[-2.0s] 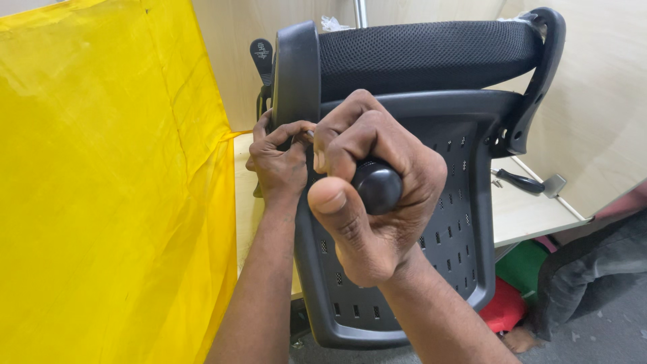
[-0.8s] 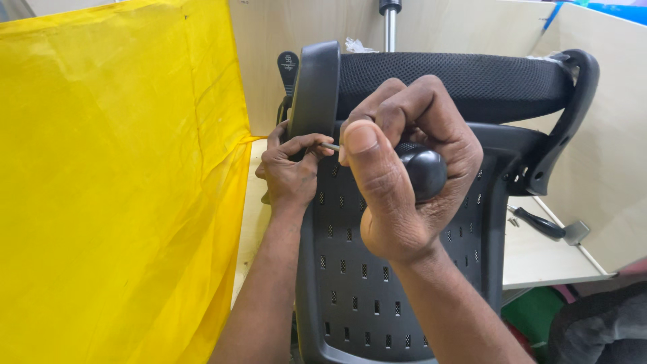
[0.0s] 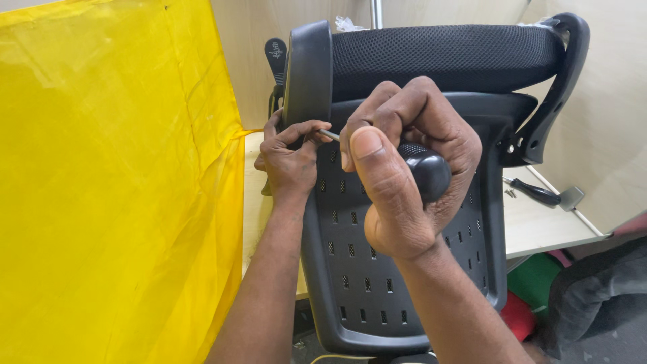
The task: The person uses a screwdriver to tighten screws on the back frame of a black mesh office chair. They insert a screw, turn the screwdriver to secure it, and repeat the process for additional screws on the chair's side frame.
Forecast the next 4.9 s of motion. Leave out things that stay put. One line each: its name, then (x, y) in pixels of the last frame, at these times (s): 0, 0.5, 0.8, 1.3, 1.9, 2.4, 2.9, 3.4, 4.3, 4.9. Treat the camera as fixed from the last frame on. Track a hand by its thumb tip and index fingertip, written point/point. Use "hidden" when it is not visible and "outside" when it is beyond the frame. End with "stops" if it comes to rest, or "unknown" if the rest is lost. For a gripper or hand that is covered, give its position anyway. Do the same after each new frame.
black-handled screwdriver: (414, 168) (416, 170) (414, 171) (391, 187) (394, 197) (395, 197) (405, 161) (435, 165) (428, 162) (366, 151)
right hand: (368, 140)/(380, 155) (364, 143)/(383, 161) (360, 149)/(378, 166) (341, 156)/(378, 163) (341, 181)/(362, 206) (346, 178)/(342, 210) (373, 183)/(374, 152) (395, 144)/(387, 172) (376, 127)/(392, 188) (398, 110)/(372, 146)

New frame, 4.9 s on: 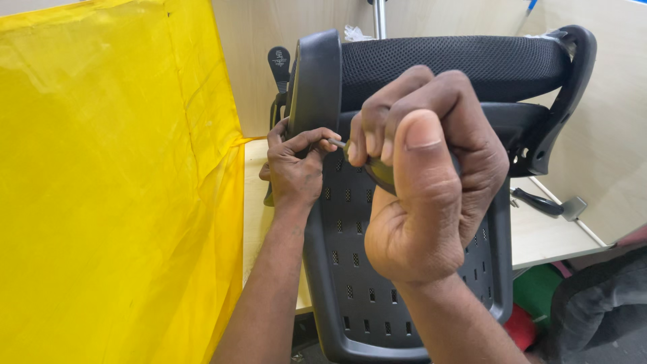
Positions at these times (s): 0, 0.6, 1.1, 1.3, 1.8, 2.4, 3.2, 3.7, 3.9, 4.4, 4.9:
black-handled screwdriver: (384, 170) (397, 185) (364, 219) (224, 193) (196, 213) (304, 232) (365, 227) (392, 213) (409, 215) (425, 201) (398, 221)
left hand: (330, 142)/(334, 132) (327, 149)/(327, 136) (329, 152)/(317, 136) (316, 146)/(317, 139) (295, 139)/(287, 118) (296, 153)/(287, 150) (292, 178)/(302, 189) (295, 176)/(297, 192) (301, 174)/(272, 192) (330, 133)/(342, 143) (328, 134)/(342, 145)
right hand: (422, 130)/(389, 163) (360, 195)/(358, 179) (400, 253)/(342, 197) (393, 115)/(340, 150) (301, 158)/(254, 207) (319, 181)/(299, 185) (350, 176)/(340, 183) (358, 172)/(327, 187) (367, 166)/(336, 184) (400, 152)/(367, 176) (375, 171)/(348, 198)

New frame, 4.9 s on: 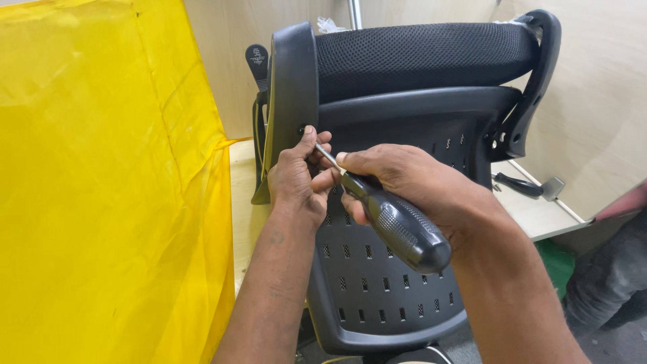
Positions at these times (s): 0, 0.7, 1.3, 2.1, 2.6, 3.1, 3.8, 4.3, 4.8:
black-handled screwdriver: (382, 208) (400, 185) (403, 187) (426, 176) (423, 184) (418, 188) (408, 187) (401, 196) (422, 175)
right hand: (355, 159)/(331, 188) (355, 139)/(334, 164) (359, 139)/(334, 155) (374, 135)/(361, 145) (372, 140)/(364, 150) (367, 140)/(356, 151) (361, 140)/(343, 150) (351, 147)/(339, 166) (381, 128)/(317, 140)

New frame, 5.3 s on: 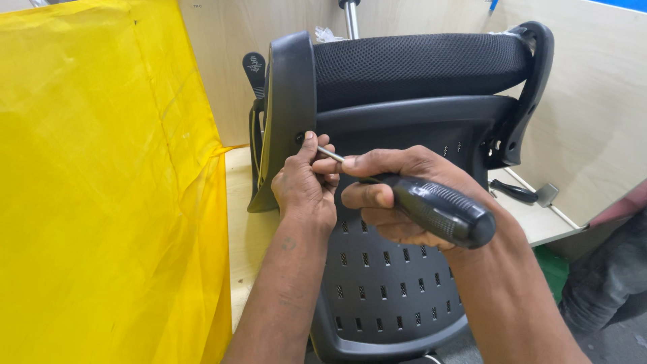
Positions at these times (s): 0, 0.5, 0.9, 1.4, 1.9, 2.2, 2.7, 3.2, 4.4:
black-handled screwdriver: (412, 196) (431, 198) (407, 211) (410, 203) (415, 206) (423, 176) (420, 186) (418, 182) (414, 183)
right hand: (362, 152)/(344, 174) (365, 151)/(336, 141) (355, 156)/(351, 169) (378, 167)/(362, 155) (393, 175)/(356, 197) (381, 137)/(368, 185) (398, 144)/(366, 154) (401, 128)/(367, 183) (410, 193)/(392, 174)

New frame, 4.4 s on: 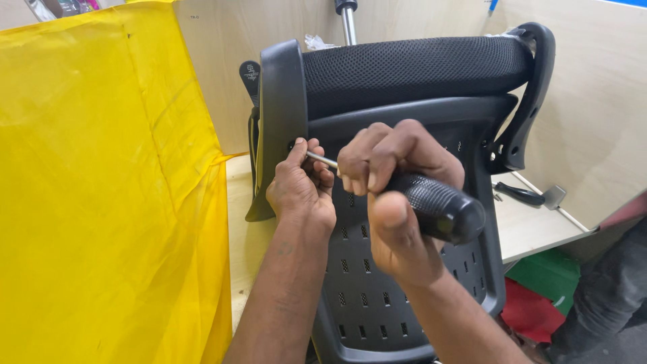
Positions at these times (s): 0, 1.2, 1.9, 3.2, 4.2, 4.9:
black-handled screwdriver: (409, 194) (408, 206) (367, 197) (353, 219) (349, 196) (346, 176)
right hand: (392, 214)/(382, 188) (499, 198)/(406, 238) (436, 216)/(393, 208) (309, 289)/(383, 210) (296, 255)/(362, 179) (320, 215)/(345, 155)

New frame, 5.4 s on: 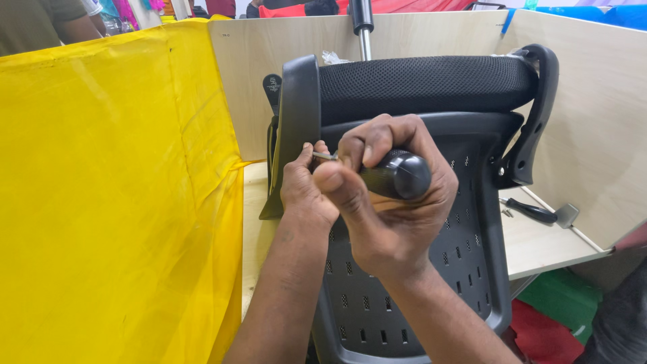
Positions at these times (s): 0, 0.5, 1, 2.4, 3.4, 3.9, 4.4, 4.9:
black-handled screwdriver: (382, 172) (380, 196) (406, 191) (403, 179) (416, 182) (413, 176) (400, 196) (409, 170)
left hand: (305, 151)/(312, 151) (304, 143)/(314, 149) (294, 166)/(305, 187) (318, 158)/(281, 122) (318, 156)/(280, 122) (317, 156)/(279, 122) (317, 158)/(281, 122) (316, 153)/(273, 127)
right hand: (323, 173)/(360, 168) (336, 193)/(345, 200) (372, 173)/(375, 183) (364, 148)/(363, 179) (387, 142)/(383, 177) (379, 139)/(376, 174) (355, 191)/(371, 210) (366, 154)/(405, 154)

